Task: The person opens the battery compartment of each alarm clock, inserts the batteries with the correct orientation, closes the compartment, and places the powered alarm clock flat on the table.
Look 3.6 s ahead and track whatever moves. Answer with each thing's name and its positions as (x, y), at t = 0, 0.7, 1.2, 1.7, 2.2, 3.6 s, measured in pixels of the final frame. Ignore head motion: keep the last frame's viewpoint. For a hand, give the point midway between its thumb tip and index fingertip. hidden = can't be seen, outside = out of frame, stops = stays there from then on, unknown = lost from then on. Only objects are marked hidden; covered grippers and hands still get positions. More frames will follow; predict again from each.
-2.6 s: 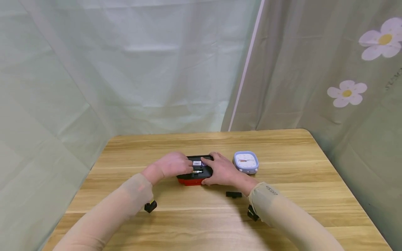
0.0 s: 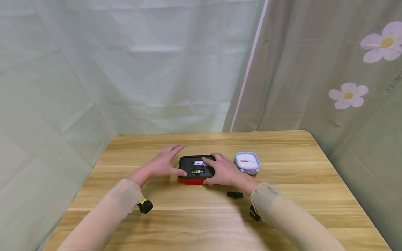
left hand: (179, 159) (182, 167) (184, 166) stops

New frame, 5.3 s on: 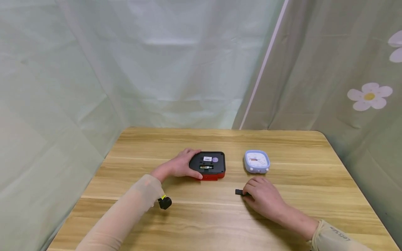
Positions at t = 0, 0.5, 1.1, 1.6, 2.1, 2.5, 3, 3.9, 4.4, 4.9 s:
black battery cover: (242, 192) (242, 192) (240, 189) (232, 176) (219, 169) (208, 166) (204, 167) stops
right hand: (238, 196) (237, 196) (237, 192) (229, 178) (216, 170) (206, 170) (202, 170) stops

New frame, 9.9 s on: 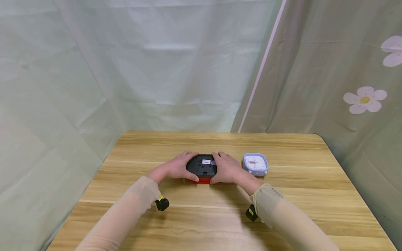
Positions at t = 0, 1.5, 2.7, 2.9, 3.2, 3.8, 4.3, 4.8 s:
red alarm clock: (205, 169) (207, 163) (208, 156) (207, 156) (206, 156) stops
left hand: (193, 166) (184, 157) (195, 161) (197, 161) (197, 162) (197, 163) (196, 159) (195, 157)
right hand: (204, 168) (208, 164) (208, 160) (207, 160) (206, 160) (203, 163) (202, 162) (206, 158)

